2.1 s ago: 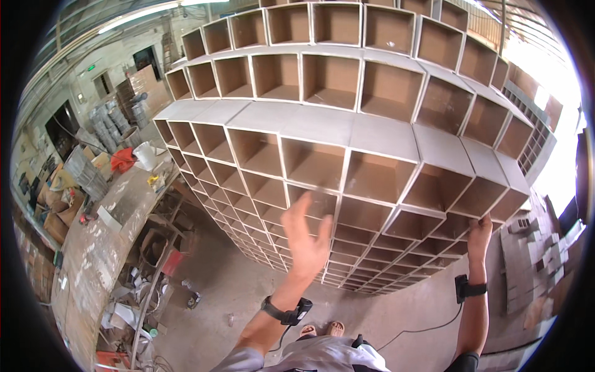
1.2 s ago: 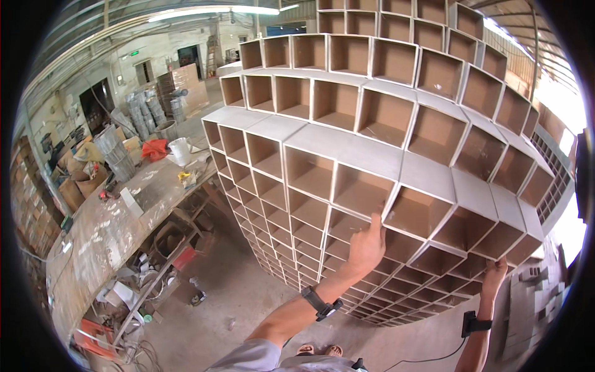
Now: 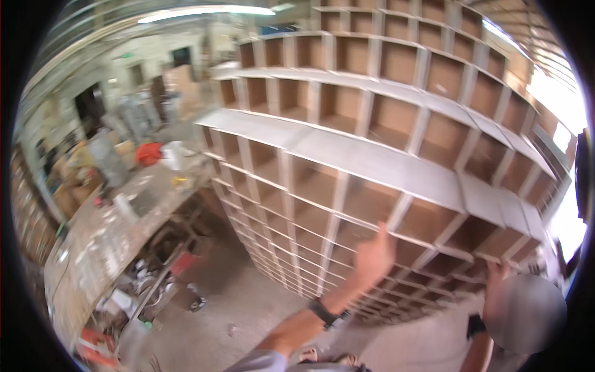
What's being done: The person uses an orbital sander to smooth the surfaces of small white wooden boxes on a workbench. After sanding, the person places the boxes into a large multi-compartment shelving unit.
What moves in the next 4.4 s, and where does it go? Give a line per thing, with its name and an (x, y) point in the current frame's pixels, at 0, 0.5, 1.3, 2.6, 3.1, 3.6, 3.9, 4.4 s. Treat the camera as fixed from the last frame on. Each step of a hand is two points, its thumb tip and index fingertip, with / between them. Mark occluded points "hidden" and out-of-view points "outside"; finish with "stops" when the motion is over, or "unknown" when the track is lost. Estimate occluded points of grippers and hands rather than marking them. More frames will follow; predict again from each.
two-row bunch of white wooden boxes: (467, 249) (459, 245) (458, 244) hidden hidden (558, 225) (541, 180) (498, 131)
left hand: (394, 240)/(382, 225) (374, 231)/(373, 213) (375, 228)/(372, 216) (512, 312)/(521, 295) (544, 282)/(552, 262) (535, 207)/(539, 191) (518, 169)/(519, 155) (477, 129)/(475, 122)

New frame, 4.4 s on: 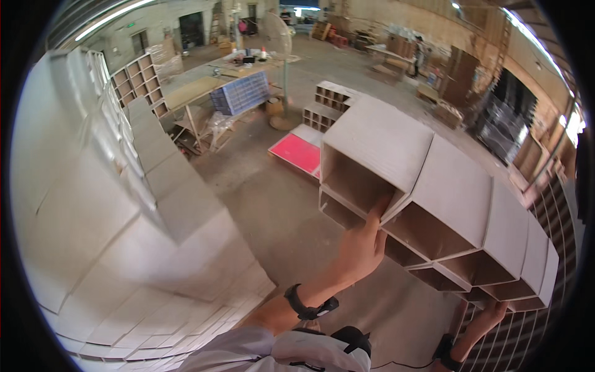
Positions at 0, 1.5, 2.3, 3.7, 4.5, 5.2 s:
two-row bunch of white wooden boxes: (468, 266) (224, 57) (187, 64) (184, 71) hidden hidden
left hand: (379, 230)/(379, 202) (200, 66)/(197, 63) (172, 70)/(169, 68) (180, 87)/(177, 90) (264, 149)/(266, 158) (389, 294)/(393, 301)
right hand: (496, 294)/(505, 283) (248, 52)/(247, 48) (205, 58)/(204, 57) (200, 72)/(201, 73) (227, 138)/(225, 146) (339, 305)/(336, 323)

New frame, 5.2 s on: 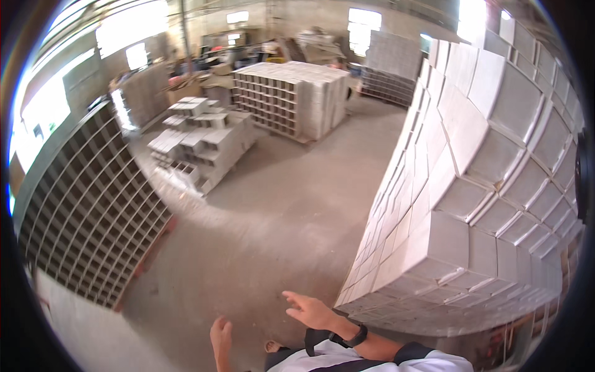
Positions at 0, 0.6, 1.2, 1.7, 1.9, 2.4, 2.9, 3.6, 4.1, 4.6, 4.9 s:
left hand: (228, 327)/(222, 320) (267, 186)/(268, 186) (321, 125)/(323, 127) (370, 125)/(372, 128) (386, 128)/(389, 131) (427, 134)/(433, 137) (472, 133)/(483, 132) (477, 130)/(489, 129) (477, 128)/(489, 127) (474, 133)/(483, 140) (477, 136)/(482, 138)
right hand: (290, 310)/(287, 293) (313, 156)/(321, 153) (352, 134)/(359, 137) (382, 121)/(389, 124) (393, 122)/(399, 127) (410, 119)/(415, 123) (415, 109)/(418, 107) (416, 105)/(408, 97) (419, 102)/(411, 88) (422, 111)/(417, 110) (421, 116)/(419, 117)

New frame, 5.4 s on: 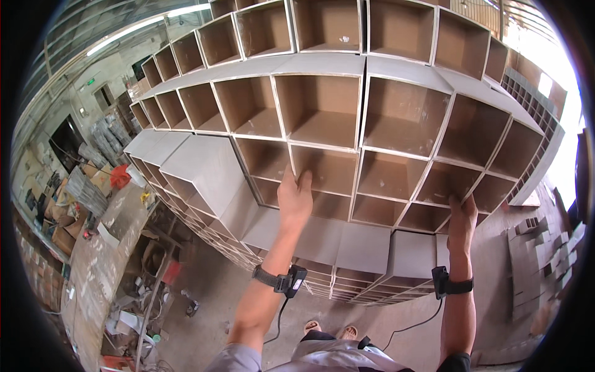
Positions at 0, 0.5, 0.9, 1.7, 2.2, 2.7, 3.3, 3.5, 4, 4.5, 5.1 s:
three-row bunch of white wooden boxes: (390, 175) (390, 175) (392, 178) (390, 178) (396, 181) (459, 203) hidden (561, 264) (561, 217) (535, 139) (477, 82)
left hand: (306, 175)/(298, 161) (306, 178)/(293, 165) (306, 175)/(304, 176) (307, 176)/(307, 185) (304, 179)/(305, 178) (336, 183)/(338, 182) (526, 257)/(525, 238) (542, 252)/(540, 235) (541, 200)/(538, 188) (508, 128)/(503, 122) (453, 81)/(447, 79)
right hand: (453, 201)/(459, 185) (452, 205)/(462, 192) (456, 200)/(450, 199) (459, 200)/(451, 201) (460, 204)/(456, 201) (509, 232)/(504, 223) unknown

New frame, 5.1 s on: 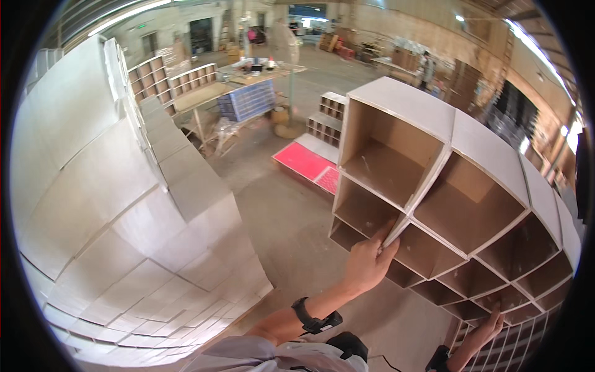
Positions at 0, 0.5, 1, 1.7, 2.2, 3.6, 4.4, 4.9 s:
three-row bunch of white wooden boxes: (472, 274) (389, 130) (296, 84) (232, 54) (208, 46) (202, 64) stops
left hand: (396, 240)/(391, 222) (329, 128)/(325, 130) (257, 84)/(254, 88) (210, 57)/(209, 61) (195, 51)/(193, 53) (189, 65)/(186, 68) (190, 78)/(184, 81) (222, 115)/(220, 121)
right hand: (498, 305)/(498, 298) (426, 141)/(425, 140) (324, 79)/(322, 82) (252, 49)/(251, 50) (228, 43)/(228, 44) (217, 57)/(217, 58) (221, 59)/(223, 59) (215, 85)/(211, 88)

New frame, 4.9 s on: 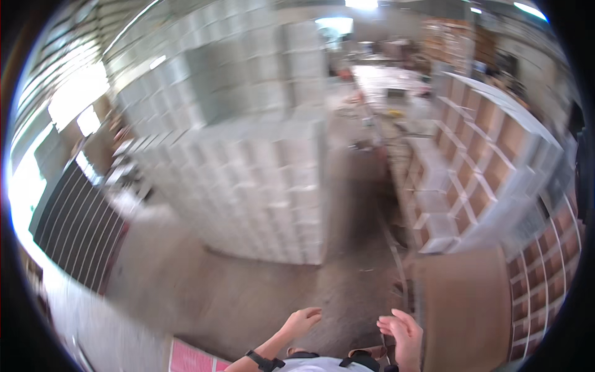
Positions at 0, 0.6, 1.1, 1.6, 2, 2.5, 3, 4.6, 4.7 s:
left hand: (321, 314)/(319, 307) (165, 290)/(163, 288) (120, 254)/(121, 255) (127, 197)/(129, 196) (139, 182)/(141, 182) (174, 137)/(177, 138) (207, 119)/(210, 121) (285, 112)/(287, 115) (285, 113)/(287, 116)
right hand: (395, 325)/(394, 312) (173, 259)/(173, 256) (124, 229)/(125, 231) (136, 191)/(138, 192) (153, 159)/(156, 160) (187, 142)/(190, 143) (209, 120)/(213, 122) (255, 114)/(254, 118) (254, 115)/(253, 118)

